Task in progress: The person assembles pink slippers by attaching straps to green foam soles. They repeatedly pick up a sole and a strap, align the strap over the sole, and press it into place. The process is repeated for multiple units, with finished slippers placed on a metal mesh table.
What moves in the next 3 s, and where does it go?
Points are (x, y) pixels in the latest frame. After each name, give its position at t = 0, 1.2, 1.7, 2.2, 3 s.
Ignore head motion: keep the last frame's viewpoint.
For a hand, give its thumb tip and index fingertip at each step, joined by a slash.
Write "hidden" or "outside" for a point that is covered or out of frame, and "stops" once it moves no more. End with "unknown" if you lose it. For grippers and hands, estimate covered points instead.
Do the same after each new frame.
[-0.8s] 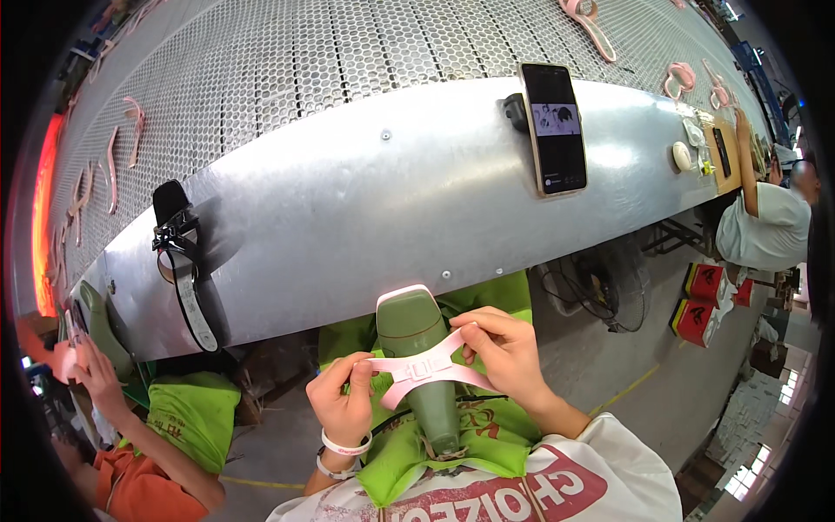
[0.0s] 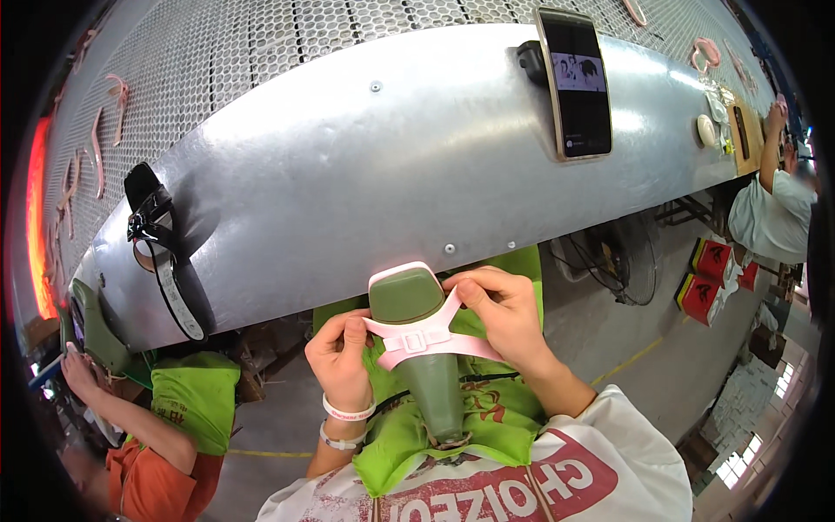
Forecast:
green shoe last with pink sole: (421, 350) (425, 495) (324, 500) (227, 476) (218, 487)
pink strap with buckle: (421, 341) (424, 490) (321, 493) (227, 468) (218, 483)
left hand: (357, 315)/(370, 315) (374, 427)/(390, 422) (275, 421)/(300, 420) (204, 445)/(210, 443) (193, 458)/(210, 447)
right hand: (458, 285)/(447, 283) (446, 469)/(437, 451) (322, 507)/(330, 478) (229, 461)/(227, 436) (193, 459)/(215, 454)

